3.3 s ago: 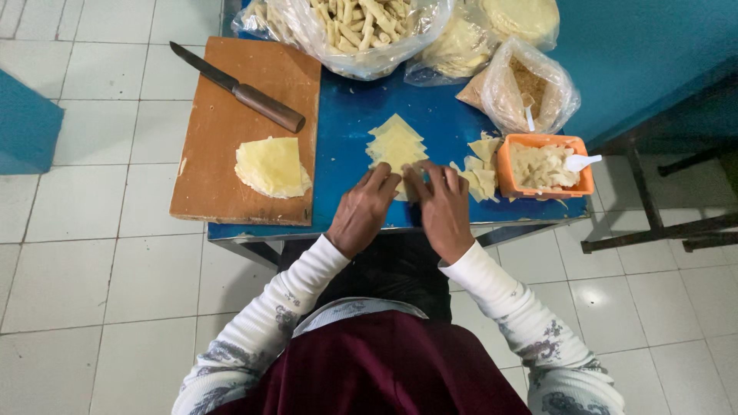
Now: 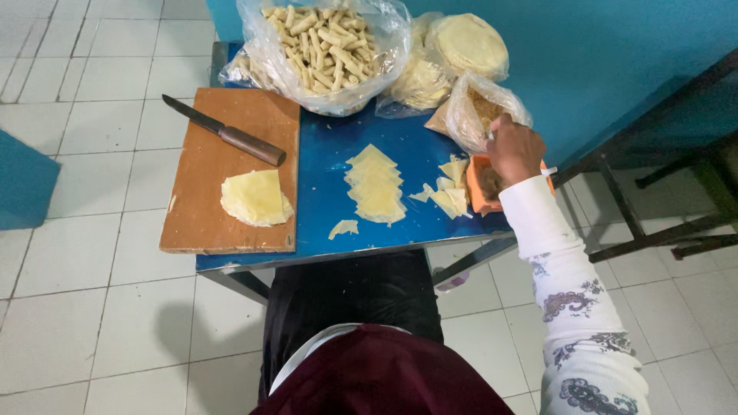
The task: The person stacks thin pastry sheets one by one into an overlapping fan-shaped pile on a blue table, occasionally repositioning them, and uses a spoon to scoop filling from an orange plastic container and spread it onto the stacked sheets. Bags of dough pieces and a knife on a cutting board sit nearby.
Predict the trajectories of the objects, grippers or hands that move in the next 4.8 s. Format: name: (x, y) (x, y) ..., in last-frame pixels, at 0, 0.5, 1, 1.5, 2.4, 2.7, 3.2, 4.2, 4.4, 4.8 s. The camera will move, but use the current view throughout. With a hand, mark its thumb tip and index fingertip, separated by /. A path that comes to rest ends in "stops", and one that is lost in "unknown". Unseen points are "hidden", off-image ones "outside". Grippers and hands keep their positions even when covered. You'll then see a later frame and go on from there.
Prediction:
white plastic filling spoon: (491, 135) (496, 135) (505, 124) (429, 168) (407, 194) (411, 190) (499, 137) (503, 205) stops
thin yellow pastry sheet: (379, 203) (379, 203) (379, 203) (379, 203) (379, 203) (395, 193) (396, 201) (398, 238) (400, 244) (404, 255)
left hand: (86, 408)/outside (324, 232)/(329, 219) (369, 214)/(354, 202) (373, 204)/(365, 201) (374, 198)/(371, 199) (375, 198)/(373, 195) (386, 213)/(382, 197) (387, 237)/(389, 229) (386, 243)/(391, 234) (388, 251)/(396, 243)
right hand: (488, 138)/(496, 125) (501, 129)/(496, 130) (519, 131)/(514, 125) (454, 177)/(447, 174) (434, 202)/(423, 196) (436, 197)/(429, 195) (519, 149)/(512, 145) (415, 239)/(417, 231) (416, 248)/(414, 234) (411, 260)/(410, 246)

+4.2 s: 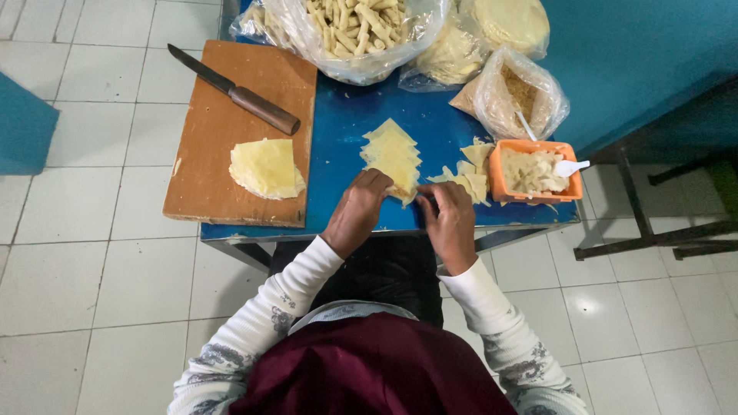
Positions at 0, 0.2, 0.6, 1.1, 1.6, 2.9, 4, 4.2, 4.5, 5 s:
white plastic filling spoon: (525, 124) (525, 124) (525, 124) (525, 124) (525, 124) (525, 124) (525, 124) (525, 124) (532, 139) (539, 153)
thin yellow pastry sheet: (399, 191) (400, 199) (404, 213) (389, 201) (391, 211) (405, 211) (395, 220) (402, 207) hidden hidden
left hand: (386, 194)/(389, 184) (385, 200)/(391, 190) (386, 210)/(395, 202) (376, 197)/(382, 196) (382, 204)/(390, 201) (400, 203)/(398, 203) (387, 266)/(390, 238) (380, 263)/(383, 235) (381, 260)/(384, 234) (390, 242)/(392, 227)
right hand: (417, 198)/(420, 189) (418, 209)/(416, 193) (411, 222)/(411, 205) (401, 198)/(399, 190) (403, 211)/(400, 201) (417, 215)/(414, 202) (401, 214)/(397, 207) (407, 196)/(405, 187) (468, 4)/outside (534, 145)/(547, 144)

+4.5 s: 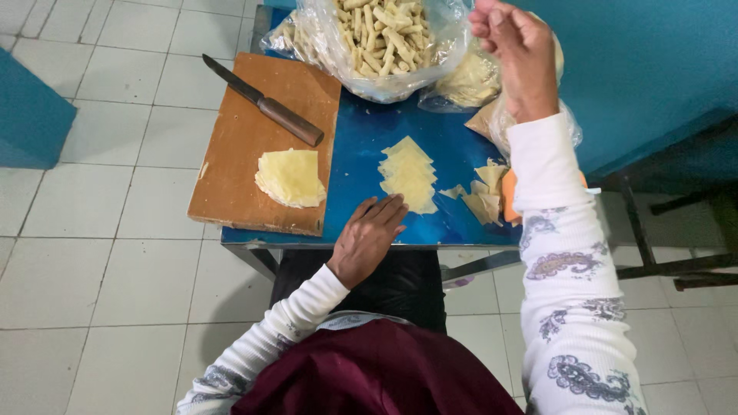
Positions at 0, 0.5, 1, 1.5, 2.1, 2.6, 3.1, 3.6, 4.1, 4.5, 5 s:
white plastic filling spoon: (539, 145) (541, 148) (548, 145) (555, 141) (489, 157) (433, 202) (433, 203) (555, 134) (551, 155) stops
left hand: (401, 230)/(405, 207) (410, 214)/(412, 201) (400, 197)/(394, 186) (399, 195)/(393, 189) (396, 193)/(391, 189) (393, 196)/(392, 196) (393, 198)/(399, 190) (398, 193)/(399, 191) (400, 199)/(402, 187) (402, 199)/(407, 184) (411, 209)/(410, 191)
right hand: (490, 16)/(474, 10) (536, 143)/(547, 142) (561, 136)/(555, 140) (561, 137)/(560, 137) (504, 167)/(502, 163) (450, 205)/(451, 205) (451, 207)/(451, 204) (570, 140)/(567, 151) (442, 207)/(450, 200) (437, 207)/(441, 203) (441, 218)/(432, 196)

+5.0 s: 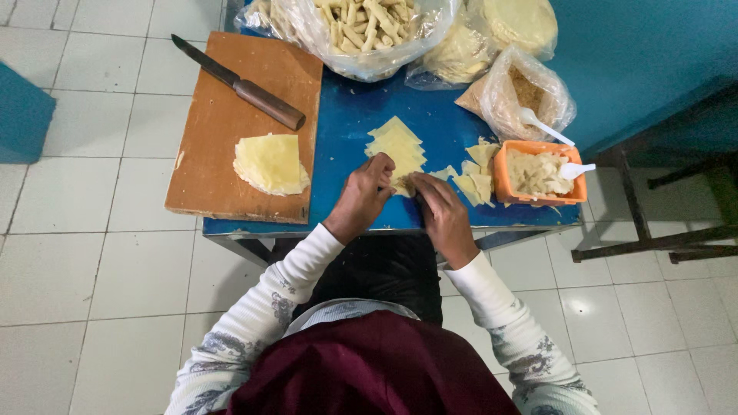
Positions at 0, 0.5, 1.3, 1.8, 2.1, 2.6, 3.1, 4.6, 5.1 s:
thin yellow pastry sheet: (401, 183) (399, 185) (395, 182) (398, 179) (396, 182) (395, 180) (398, 179) (395, 175) (401, 160)
left hand: (393, 191)/(390, 171) (395, 199)/(393, 175) (385, 176)/(388, 175) (391, 179)/(392, 174) (391, 176)/(389, 173) (391, 181)/(389, 176) (389, 176)/(389, 176) (385, 173)/(391, 169) (384, 194)/(392, 179)
right hand: (424, 199)/(413, 176) (417, 195)/(412, 187) (406, 181)/(403, 175) (408, 181)/(402, 172) (400, 191)/(402, 175) (401, 182)/(402, 176) (399, 187)/(403, 175) (412, 183)/(405, 168) (423, 173)/(404, 148)

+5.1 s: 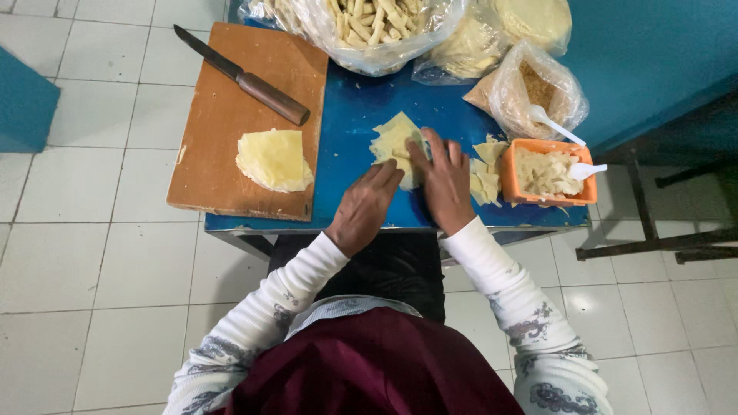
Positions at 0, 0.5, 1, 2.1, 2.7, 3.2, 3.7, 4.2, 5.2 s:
white plastic filling spoon: (555, 124) (555, 124) (555, 124) (569, 96) (578, 94) (578, 93) (575, 110) (557, 99) (437, 148)
thin yellow pastry sheet: (406, 156) (416, 143) hidden hidden hidden hidden hidden hidden hidden
left hand: (389, 190)/(397, 174) (396, 192)/(407, 169) (409, 186)/(415, 162) (389, 159)/(390, 153) (399, 161)/(398, 148) (405, 159)/(399, 138) (395, 157)/(392, 131) (394, 156)/(388, 127) (392, 152)/(388, 150)
right hand: (428, 169)/(410, 143) (427, 147)/(422, 121) (579, 5)/outside (575, 110)/(578, 102) (581, 97)/(582, 91) (585, 101)/(585, 97) (583, 106)/(581, 104) (572, 111)/(567, 106) (462, 148)/(460, 149)

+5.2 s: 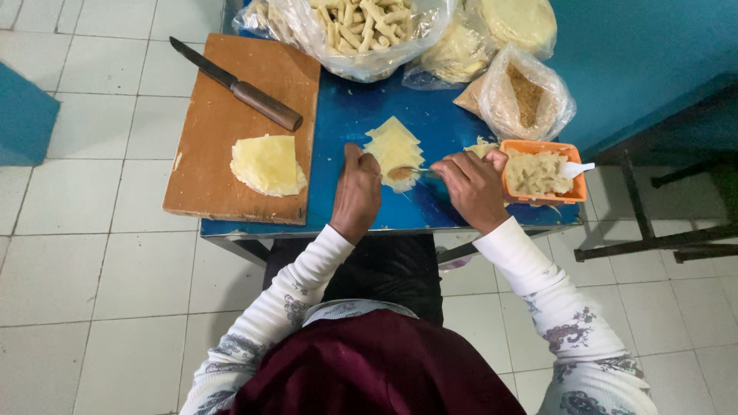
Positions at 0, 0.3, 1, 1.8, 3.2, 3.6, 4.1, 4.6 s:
white plastic filling spoon: (414, 171) (439, 151) (535, 123) stops
left hand: (376, 172)/(372, 171) (375, 167)/(370, 169) (370, 172)/(372, 171) (377, 175)/(370, 165) (394, 193)/(390, 172) (388, 162)/(389, 162) (395, 176)/(389, 169) (392, 167)/(391, 164)
right hand: (438, 168)/(436, 170) (468, 154)/(468, 155) (421, 173)/(426, 167) (417, 173)/(416, 163) (410, 172)/(412, 168) (406, 163)/(407, 157) (401, 173)/(402, 164) (403, 169)/(404, 160)

